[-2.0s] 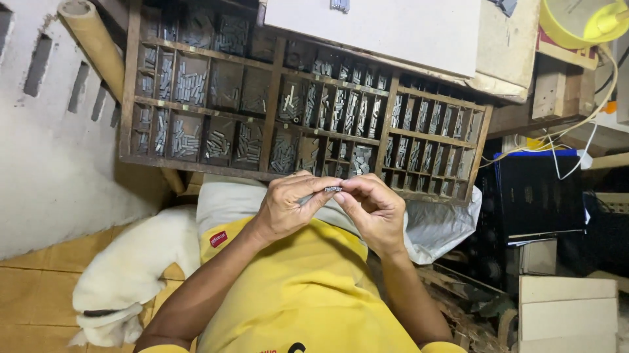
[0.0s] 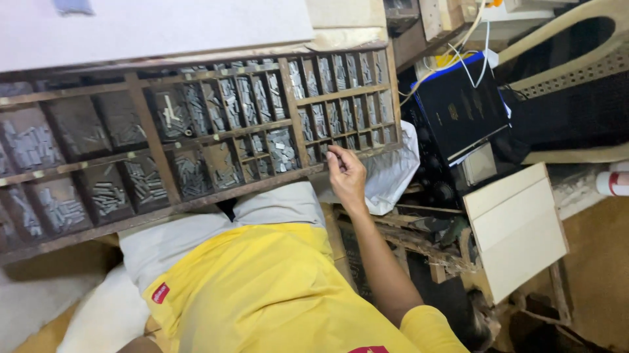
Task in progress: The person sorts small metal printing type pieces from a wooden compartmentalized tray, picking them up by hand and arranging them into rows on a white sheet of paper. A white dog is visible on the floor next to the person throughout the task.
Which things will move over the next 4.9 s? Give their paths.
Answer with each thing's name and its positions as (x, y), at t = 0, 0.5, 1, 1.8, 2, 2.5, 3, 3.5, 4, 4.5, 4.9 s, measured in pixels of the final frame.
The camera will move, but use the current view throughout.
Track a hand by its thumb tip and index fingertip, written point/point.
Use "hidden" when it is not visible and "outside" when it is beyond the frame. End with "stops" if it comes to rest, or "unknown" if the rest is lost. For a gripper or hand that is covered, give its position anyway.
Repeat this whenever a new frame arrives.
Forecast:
row of small metal type pieces: hidden hidden hidden (263, 206) (263, 209) (253, 207) (183, 222) (186, 218) (232, 204) (237, 201) (247, 192)
right hand: (331, 153)/(329, 147) (341, 153)/(338, 143) (336, 166)/(330, 138) (269, 211)/(269, 197) (269, 211)/(269, 198) (281, 191)/(278, 185) (93, 112)/(92, 105) (223, 121)/(223, 121) (377, 42)/(374, 43) (377, 52)/(377, 47) (323, 101)/(320, 98)

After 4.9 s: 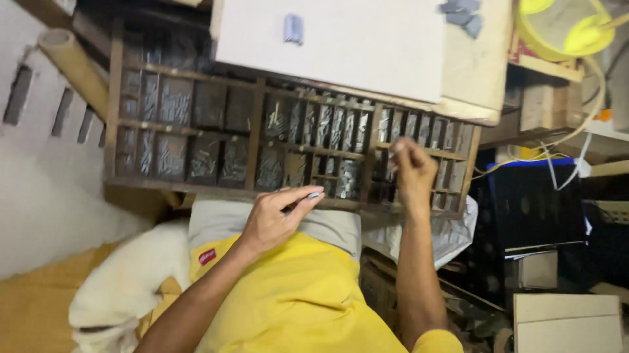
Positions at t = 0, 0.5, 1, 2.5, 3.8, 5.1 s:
row of small metal type pieces: (313, 195) (316, 208) (302, 205) (319, 217) (313, 214) hidden
left hand: (316, 198)/(323, 188) (310, 209)/(321, 200) (307, 209)/(315, 201) (316, 219)/(327, 208) (316, 220)/(322, 208) (311, 214)/(320, 199)
right hand: (400, 145)/(398, 142) (316, 213)/(320, 198) (375, 159)/(372, 163) (330, 219)/(333, 206) (446, 124)/(443, 124) (354, 177)/(352, 176)

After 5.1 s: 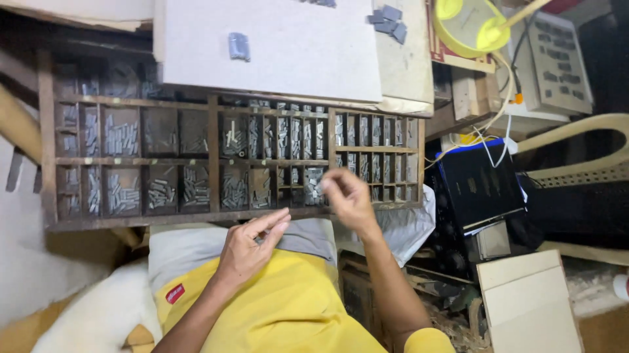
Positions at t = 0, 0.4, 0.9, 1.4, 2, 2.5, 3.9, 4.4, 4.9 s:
short block of metal type pieces: (239, 46) (239, 46) (239, 46) (239, 46) (239, 46) (239, 46) (239, 46) (246, 108) (277, 228)
left hand: (284, 225)/(291, 209) (281, 225)/(289, 216) (216, 194)/(218, 192) (192, 163)/(188, 150) (202, 184)/(203, 173) (200, 185)/(204, 173) (211, 195)/(214, 177) (223, 168)/(202, 146) (268, 232)/(276, 222)
right hand: (320, 183)/(318, 182) (297, 207)/(295, 204) (344, 149)/(348, 140) (323, 194)/(339, 176) (320, 200)/(330, 184) (318, 202)/(323, 189) (252, 73)/(264, 67) (254, 117)/(265, 128) (276, 236)/(275, 219)

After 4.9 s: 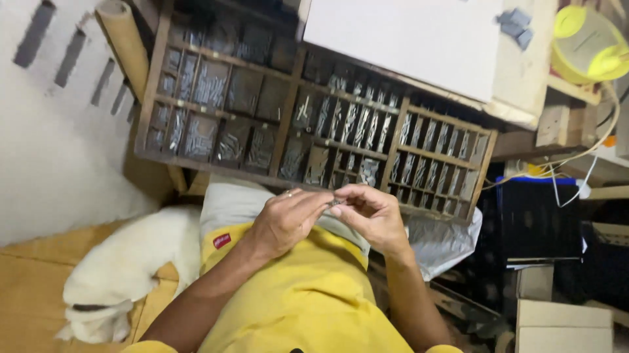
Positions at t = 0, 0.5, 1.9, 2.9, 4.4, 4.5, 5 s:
short block of metal type pieces: (335, 202) (334, 208) (328, 205) (328, 204) (318, 201) stops
left hand: (326, 204)/(336, 196) (328, 207)/(338, 201) (331, 210)/(336, 205) (324, 203)/(331, 196) (319, 204)/(322, 196) stops
right hand: (330, 211)/(333, 194) (332, 214)/(336, 203) (399, 199)/(402, 195) (328, 211)/(330, 200) (334, 143)/(344, 130) (330, 142)/(340, 128) (317, 205)/(319, 193)

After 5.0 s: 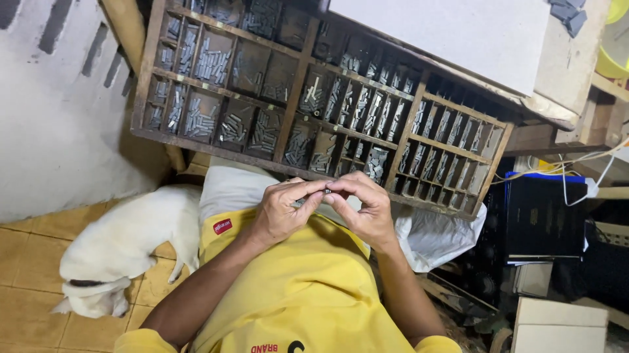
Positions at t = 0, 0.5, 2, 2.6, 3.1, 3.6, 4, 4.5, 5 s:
left hand: (324, 191)/(332, 183) (316, 188)/(323, 177) (205, 122)/(206, 113) (207, 124)/(209, 115) (211, 120)/(204, 110) (213, 129)/(215, 121) (200, 122)/(198, 109) (206, 121)/(203, 108) (199, 68)/(201, 54)
right hand: (326, 196)/(328, 184) (326, 187)/(326, 182) outside outside (290, 4)/(296, 6) (289, 2)/outside (281, 4)/outside outside (264, 39)/(264, 15)

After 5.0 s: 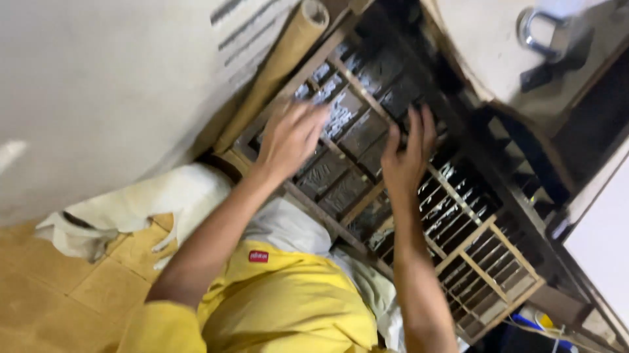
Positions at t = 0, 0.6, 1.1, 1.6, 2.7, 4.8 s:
left hand: (326, 119)/(334, 109) (356, 46)/(356, 46) (354, 45)/(350, 32) (365, 40)/(359, 33) (316, 154)/(324, 143) unknown
right hand: (397, 126)/(411, 109) (418, 259)/(433, 252) (411, 258)/(423, 251) (408, 257)/(419, 251) outside outside

